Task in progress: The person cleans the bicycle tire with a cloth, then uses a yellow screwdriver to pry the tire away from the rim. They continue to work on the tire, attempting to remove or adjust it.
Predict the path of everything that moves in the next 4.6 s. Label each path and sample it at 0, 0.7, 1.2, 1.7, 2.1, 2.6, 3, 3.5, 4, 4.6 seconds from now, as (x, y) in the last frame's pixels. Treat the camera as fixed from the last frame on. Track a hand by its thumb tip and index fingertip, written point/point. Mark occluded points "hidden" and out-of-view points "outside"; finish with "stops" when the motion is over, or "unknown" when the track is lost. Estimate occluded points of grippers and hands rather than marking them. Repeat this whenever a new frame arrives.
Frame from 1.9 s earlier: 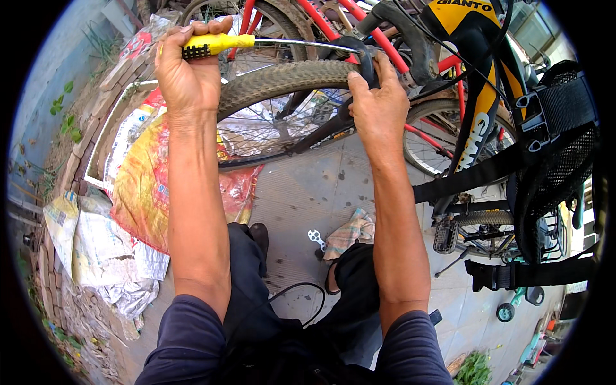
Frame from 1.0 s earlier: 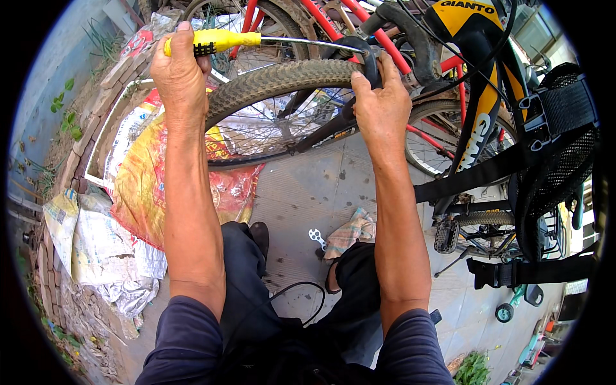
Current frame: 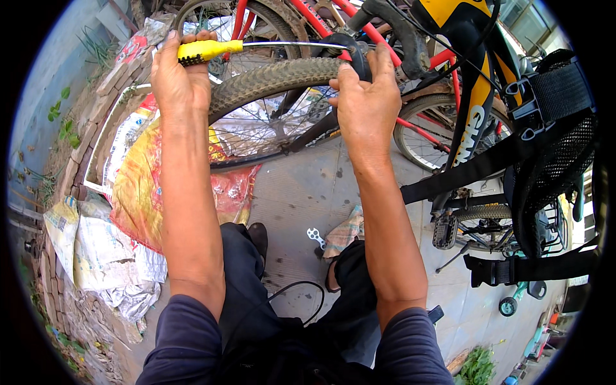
yellow-handled screwdriver: (229, 46) (231, 46) (231, 43) (232, 43) (230, 48) (232, 49) (228, 56) (227, 43) (211, 64) (209, 63)
left hand: (172, 35)/(177, 40) (173, 34)/(184, 39) (175, 31)/(182, 45) (169, 34)/(180, 43) (175, 36)/(185, 55) (180, 40)/(189, 50) (159, 56)/(176, 57) (152, 31)/(161, 47) (150, 63)/(165, 67) (148, 71)/(167, 71)
right hand: (349, 69)/(367, 53) (355, 63)/(369, 53) (358, 62)/(370, 54) (359, 66)/(370, 55) (356, 67)/(367, 54) (358, 69)/(368, 55) (353, 66)/(368, 53) (354, 65)/(368, 53) (346, 81)/(364, 61) (407, 77)/(402, 70)

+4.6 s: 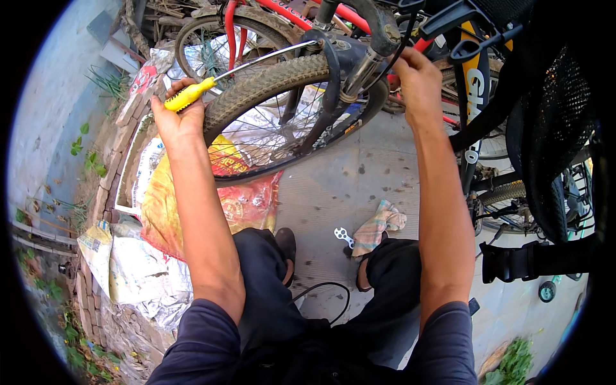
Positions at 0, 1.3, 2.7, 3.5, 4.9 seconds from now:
yellow-handled screwdriver: (205, 85) (203, 91) (215, 80) (214, 76) (213, 73)
left hand: (151, 102)/(167, 100) (148, 97)/(165, 94) (152, 94)/(175, 88) (164, 82)/(179, 93) (171, 75)/(176, 80)
right hand: (392, 57)/(387, 51) (338, 53)/(331, 35) (339, 51)/(327, 37) (341, 47)/(330, 34) (340, 45)/(332, 30)

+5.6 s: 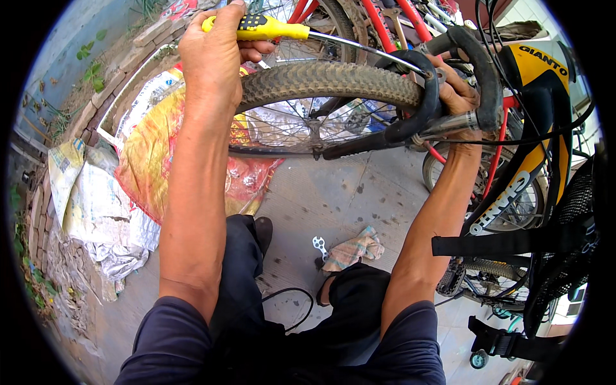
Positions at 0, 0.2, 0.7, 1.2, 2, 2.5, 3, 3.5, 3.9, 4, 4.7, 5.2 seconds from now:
yellow-handled screwdriver: (292, 31) (293, 32) (292, 33) (295, 32) (298, 31) (303, 27) (303, 24) (300, 23) (302, 23) (304, 24) (312, 23) (307, 19)
left hand: (237, 7)/(237, 18) (239, 9)/(239, 19) (237, 8)/(235, 19) (239, 7)/(238, 19) (238, 4)/(238, 18) outside/(233, 15) outside outside outside/(219, 3) outside/(220, 3) outside outside

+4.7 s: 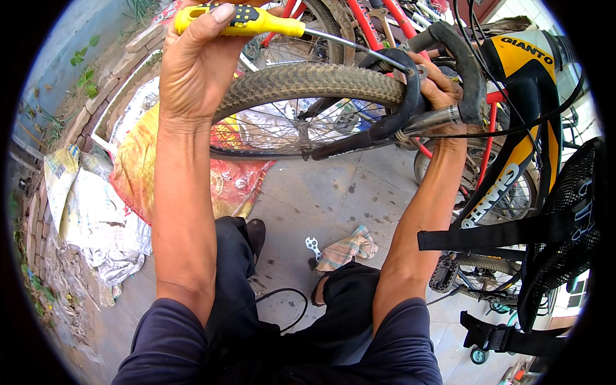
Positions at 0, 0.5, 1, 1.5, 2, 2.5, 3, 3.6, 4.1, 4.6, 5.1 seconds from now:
left hand: outside (226, 3)/outside (227, 3)/outside (226, 7)/(240, 6) outside/(224, 12) outside/(221, 15) outside/(219, 13) outside/(220, 6) outside/(224, 3) outside/(223, 2) outside/(221, 7)

